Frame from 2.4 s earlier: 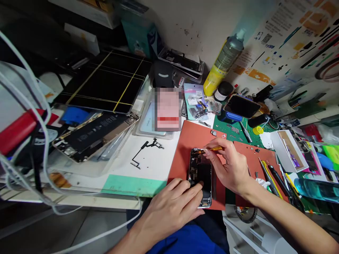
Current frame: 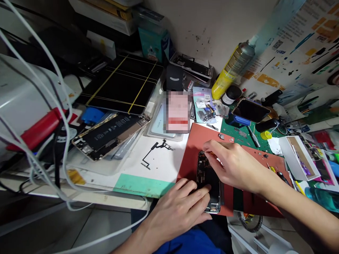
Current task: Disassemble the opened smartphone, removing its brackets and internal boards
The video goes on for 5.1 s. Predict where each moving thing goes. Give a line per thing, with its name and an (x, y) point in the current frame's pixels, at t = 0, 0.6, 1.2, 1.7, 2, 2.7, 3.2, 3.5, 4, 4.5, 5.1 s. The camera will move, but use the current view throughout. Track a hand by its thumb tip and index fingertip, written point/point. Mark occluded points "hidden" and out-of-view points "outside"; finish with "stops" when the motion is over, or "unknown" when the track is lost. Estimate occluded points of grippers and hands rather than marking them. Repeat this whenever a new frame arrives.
gold precision screwdriver: hidden hidden (208, 154) (209, 152) (210, 151) (226, 148) (233, 148) (251, 148) (257, 156) (240, 162) (231, 158)
left hand: (211, 216)/(208, 197) (212, 215)/(208, 195) (212, 215)/(208, 195) (210, 210)/(209, 193) (211, 212)/(209, 194) (210, 211)/(209, 191) (205, 153)/(208, 156) (198, 139)/(202, 139) (191, 143)/(200, 133) (212, 214)/(202, 171) (210, 210)/(202, 176)
right hand: (211, 154)/(205, 154) (208, 155)/(203, 154) (205, 153)/(204, 154) (206, 151)/(204, 151) (207, 151)/(203, 150) (220, 147)/(218, 146) (233, 144)/(231, 143) (251, 143)/(249, 144) (256, 153)/(255, 152) (239, 161)/(239, 161) (226, 158)/(225, 156)

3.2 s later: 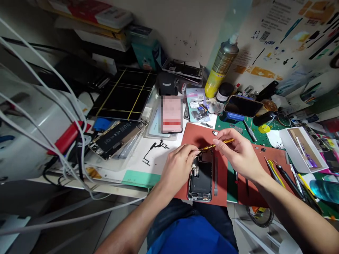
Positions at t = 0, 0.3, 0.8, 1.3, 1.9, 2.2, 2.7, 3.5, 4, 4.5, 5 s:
gold precision screwdriver: (217, 144) (236, 143) (242, 150) (225, 156) (217, 154) (215, 153) (201, 152) (202, 151) (204, 151) stops
left hand: (195, 150)/(198, 153) (191, 138)/(196, 137) (184, 141)/(194, 132) (204, 203)/(194, 166) (202, 200)/(195, 171) (202, 201)/(194, 171) (203, 202)/(194, 169) (203, 203)/(191, 181) (203, 202)/(191, 181) (202, 203)/(191, 182) (203, 207)/(192, 178)
right hand: (215, 140)/(217, 140) (234, 139)/(235, 139) (240, 147)/(241, 147) (225, 156)/(224, 155) (213, 154)/(211, 152) (211, 154)/(209, 152) (204, 154)/(203, 159) (202, 153)/(201, 153) (203, 152)/(202, 152) stops

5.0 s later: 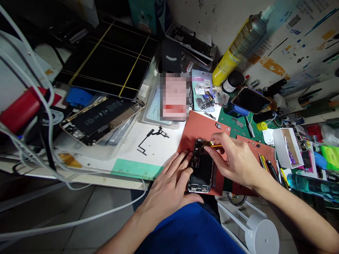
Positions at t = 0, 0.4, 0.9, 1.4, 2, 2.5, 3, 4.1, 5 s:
gold precision screwdriver: (215, 146) (229, 147) (247, 166) (252, 167) (250, 167) (240, 162) (229, 152) (220, 147) (211, 143)
left hand: (202, 198)/(193, 170) (196, 160)/(201, 153) (199, 147)/(202, 150) (198, 147)/(200, 150) (198, 146)/(200, 150) (197, 149)/(202, 150) (196, 158)/(203, 150) (194, 159)/(200, 151) (193, 162)/(197, 155)
right hand: (211, 147)/(209, 143) (229, 145)/(231, 145) (245, 165)/(246, 163) (250, 164)/(252, 163) (247, 164)/(248, 163) (237, 160)/(239, 158) (228, 151)/(230, 149) (216, 147)/(215, 146) (210, 145)/(208, 143)

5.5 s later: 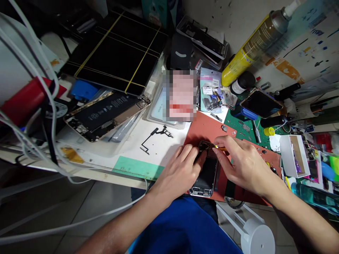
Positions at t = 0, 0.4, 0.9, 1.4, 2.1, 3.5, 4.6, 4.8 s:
gold precision screwdriver: (219, 147) (226, 148) (245, 154) (255, 167) (250, 172) hidden (211, 165) (210, 164)
left hand: (196, 164)/(203, 154) (197, 162)/(202, 156) (215, 155)/(218, 152) (209, 129)/(208, 133) (196, 163)/(202, 158) (199, 198)/(199, 187) stops
right hand: (217, 150)/(214, 146) (221, 148)/(220, 146) (242, 152)/(244, 150) (255, 165)/(255, 164) (249, 171)/(253, 171) (205, 167)/(202, 173) (207, 166)/(204, 165) (206, 168)/(204, 166)

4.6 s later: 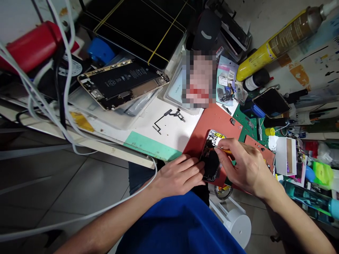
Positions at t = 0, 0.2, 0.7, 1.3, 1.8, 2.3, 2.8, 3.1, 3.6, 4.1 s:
gold precision screwdriver: (224, 150) (224, 149) (225, 150) (223, 151) (225, 152) (236, 152) (253, 156) (250, 164) (258, 174) (242, 163)
left hand: (204, 181)/(202, 173) (204, 181)/(203, 172) (204, 181)/(204, 172) (204, 181)/(203, 172) (204, 181)/(203, 172) (205, 161)/(209, 154) (213, 135)/(214, 137) (214, 119)/(213, 120) (207, 123)/(216, 118) (200, 159)/(215, 151)
right hand: (220, 150)/(218, 149) (220, 151)/(218, 150) (219, 151)/(217, 150) (219, 153)/(216, 150) (222, 154)/(220, 151) (236, 151)/(238, 150) (249, 153)/(250, 154) (247, 161)/(246, 161) (254, 172)/(254, 170) (240, 173)/(241, 173)

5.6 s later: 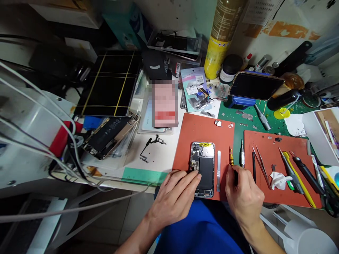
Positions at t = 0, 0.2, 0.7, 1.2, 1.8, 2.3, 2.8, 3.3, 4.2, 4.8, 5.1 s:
opened smartphone: (202, 169) (202, 169) (202, 169) (202, 170) (192, 187) (206, 205) (201, 170) (200, 162) (198, 159) (196, 158) (195, 157)
gold precision screwdriver: (231, 158) (231, 158) (234, 153) (237, 162) stops
black spudger: (254, 166) (254, 166) (254, 166) (254, 166) (254, 166) (254, 166) (254, 161) (269, 190) (231, 189) (227, 182) (225, 183)
left hand: (190, 187)/(201, 177) (187, 185)/(195, 177) (182, 185)/(184, 175) (186, 189)/(182, 167) (172, 162)/(196, 158) (184, 163)/(215, 184) (179, 167)/(197, 151) (180, 163)/(193, 144) (185, 173)/(194, 153) (184, 175)/(193, 162) (182, 173)/(192, 160)
right hand: (231, 169)/(232, 168) (231, 169)/(232, 168) (234, 164)/(234, 163) (217, 184)/(216, 172) (206, 199)/(198, 194) (227, 199)/(219, 203) (254, 176)/(254, 174) (270, 191)/(272, 176) (221, 186)/(220, 181) (221, 180)/(218, 177) (220, 180)/(217, 176)

